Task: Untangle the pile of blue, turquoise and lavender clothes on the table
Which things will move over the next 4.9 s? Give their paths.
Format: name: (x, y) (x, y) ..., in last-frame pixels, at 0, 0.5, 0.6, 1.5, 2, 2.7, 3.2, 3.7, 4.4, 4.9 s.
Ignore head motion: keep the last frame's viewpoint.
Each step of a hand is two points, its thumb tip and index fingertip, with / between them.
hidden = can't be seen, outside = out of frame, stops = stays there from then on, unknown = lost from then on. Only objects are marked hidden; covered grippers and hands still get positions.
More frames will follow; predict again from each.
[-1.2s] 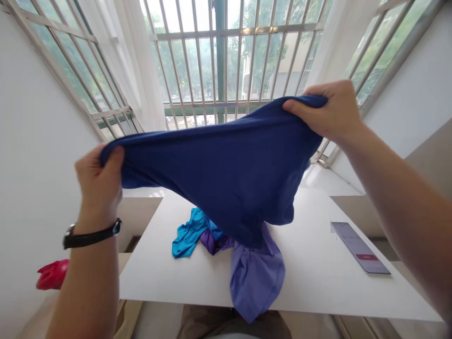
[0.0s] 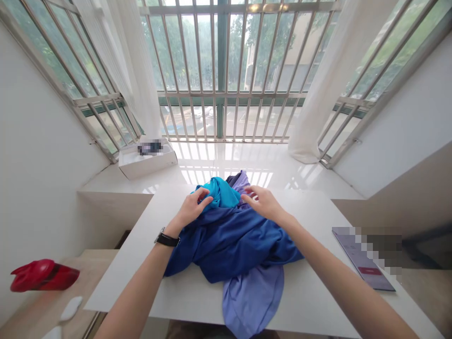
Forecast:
turquoise shirt with small logo: (222, 192) (226, 181) (257, 206) (274, 262) (295, 267) stops
royal blue shirt with white lettering: hidden (181, 222) (187, 239) (161, 231) (158, 239) (155, 248) (155, 256) stops
turquoise shirt with red star badge: (167, 253) (167, 253) (167, 253) (167, 253) (200, 205) (203, 202) (208, 186) (234, 129) (229, 220) (211, 223)
smartphone with white back: (362, 258) (362, 258) (362, 258) (362, 258) (362, 258) (362, 258) (362, 258) (364, 259) (366, 260) (356, 250)
left hand: (212, 199)/(211, 198) (190, 183)/(188, 173) (204, 202)/(202, 193) (136, 188)/(137, 190) unknown
right hand: (241, 197)/(242, 193) (252, 151)/(252, 147) (276, 149)/(275, 142) (242, 221)/(233, 207) (212, 217)/(212, 209) (211, 203)/(217, 210) (229, 158)/(224, 164) unknown

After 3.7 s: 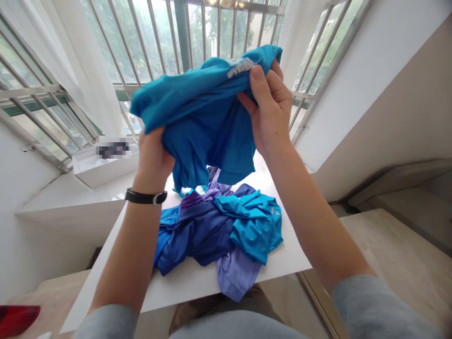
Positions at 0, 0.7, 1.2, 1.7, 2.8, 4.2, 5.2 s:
turquoise shirt with red star badge: (205, 118) (211, 205) (195, 212) (195, 212) (195, 212) (195, 212) (137, 220)
smartphone with white back: (314, 214) (315, 214) (308, 208) (288, 201) (282, 187) (288, 184) (286, 181)
left hand: (171, 119)/(172, 109) (205, 225)/(210, 205) (286, 230)/(285, 222) (286, 192)/(283, 190) (270, 170)/(266, 178) (224, 229)/(226, 221) unknown

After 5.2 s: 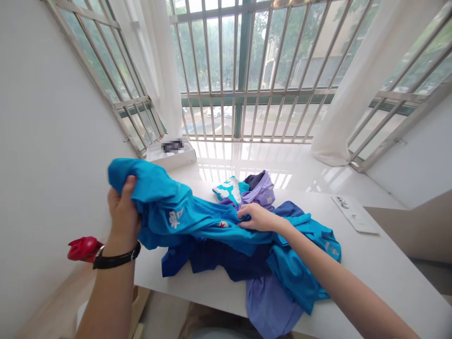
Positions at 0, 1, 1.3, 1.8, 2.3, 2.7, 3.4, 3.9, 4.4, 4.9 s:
turquoise shirt with red star badge: (184, 212) (193, 232) stops
turquoise shirt with large white print: (230, 190) (263, 219) (267, 229) (284, 243) (283, 260) (289, 273) (283, 268) (292, 257) (303, 256) (288, 256)
right hand: (236, 223)/(237, 221) (294, 207)/(285, 208) (302, 219)/(288, 221) (302, 233)/(295, 222) (278, 232)/(274, 227) (281, 229)/(273, 219) (314, 213)/(307, 211) (290, 194)/(280, 193) (342, 207)/(342, 204) (399, 200)/(394, 193)

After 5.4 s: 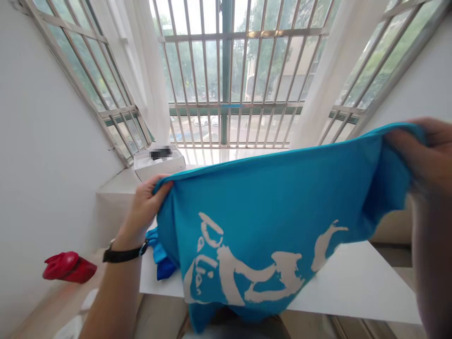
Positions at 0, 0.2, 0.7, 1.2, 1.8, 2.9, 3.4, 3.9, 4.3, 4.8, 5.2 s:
royal blue shirt with white lettering: (162, 264) (162, 264) (162, 264) (162, 264) (162, 264) (172, 245) (171, 219) (254, 210) (289, 212) (258, 213) (247, 224)
turquoise shirt with red star badge: (153, 240) (153, 240) (153, 240) (195, 226) (195, 198) (215, 201) (244, 226) stops
turquoise shirt with large white print: (265, 235) (257, 245) (260, 252) (265, 244) (269, 263) stops
left hand: (175, 185)/(177, 185) (204, 196)/(206, 198) (260, 236)/(257, 244) (197, 246)/(188, 220) (186, 180)/(187, 182) (175, 238)/(169, 231) (166, 204)/(164, 200) (238, 201)/(239, 187) (235, 196)/(240, 197) (208, 198)/(211, 199) (223, 211)/(227, 200)
right hand: (365, 136)/(362, 138) (327, 158)/(329, 157) (256, 229)/(245, 222) (286, 199)/(281, 186) (218, 228)/(218, 207) (235, 194)/(229, 191) (223, 228)/(220, 210) (252, 194)/(252, 191) (310, 182)/(309, 184) (298, 190)/(300, 203) (274, 199)/(284, 212)

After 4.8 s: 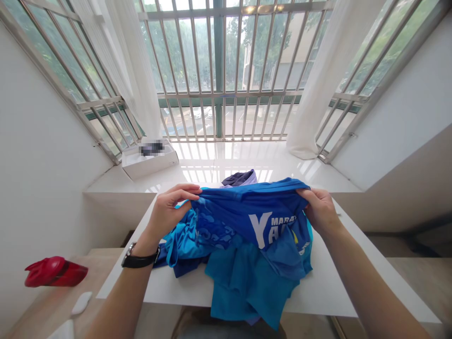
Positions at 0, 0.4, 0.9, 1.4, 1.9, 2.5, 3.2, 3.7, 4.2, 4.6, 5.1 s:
royal blue shirt with white lettering: (251, 217) (240, 227) (214, 224) (173, 225) (165, 237) (165, 237) (165, 237) (165, 237) (165, 237) (218, 186) (187, 207)
turquoise shirt with red star badge: (184, 240) (184, 240) (184, 240) (184, 240) (184, 240) (184, 240) (184, 240) (184, 240) (184, 240) (227, 217) (189, 215)
turquoise shirt with large white print: (254, 282) (254, 282) (254, 282) (254, 282) (254, 282) (254, 282) (254, 282) (254, 282) (260, 254) (251, 253) (212, 240)
lavender shirt: (249, 179) (249, 179) (249, 179) (249, 179) (237, 183) (248, 127) (231, 116) (190, 245) (193, 226) (192, 207) (162, 207)
left hand: (194, 201)/(198, 202) (214, 213)/(218, 200) (164, 194)/(168, 193) (159, 189)/(160, 186) (230, 237)/(224, 211) (230, 221)/(224, 213) (147, 135)/(155, 139) (207, 258)/(209, 217) (203, 217)/(204, 200) (192, 199)/(185, 182) (164, 199)/(158, 186)
right hand: (295, 189)/(298, 203) (269, 200)/(281, 213) (258, 249)/(262, 241) (220, 186)/(216, 182) (249, 175)/(242, 172) (274, 65)/(271, 64) (302, 10)/(305, 7) (239, 196)/(231, 182) (264, 213)/(262, 207) (253, 209)/(250, 206) (197, 181)/(197, 177)

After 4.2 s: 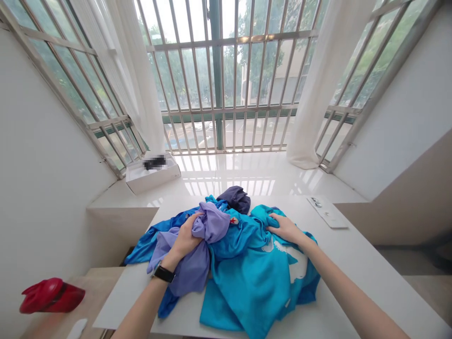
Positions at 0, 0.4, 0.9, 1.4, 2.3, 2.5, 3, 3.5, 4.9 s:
royal blue shirt with white lettering: (152, 243) (219, 200) (188, 223) (183, 217) (171, 204) stops
turquoise shirt with red star badge: (234, 234) (228, 235) (191, 233) hidden hidden hidden hidden hidden hidden
turquoise shirt with large white print: (265, 273) (254, 273) (214, 259) (219, 268) (200, 258) (196, 260) (215, 273) stops
lavender shirt: (194, 245) (193, 227) (167, 225) (173, 221) (181, 215) (182, 215) (184, 219) (182, 229) (180, 229)
dark navy, almost black garment: (235, 199) (235, 199) (235, 199) (230, 205) (274, 211) (261, 239) (248, 233) (261, 261) (267, 294)
left hand: (205, 233)/(206, 215) (193, 216)/(186, 198) (166, 216)/(159, 202) unknown
right hand: (267, 227)/(265, 220) (255, 224)/(252, 220) (197, 197)/(197, 192) (225, 196)/(226, 191) (279, 215)/(278, 205) (269, 238)/(267, 230) (256, 237)/(255, 229) (270, 252)/(263, 241) (281, 228)/(273, 225)

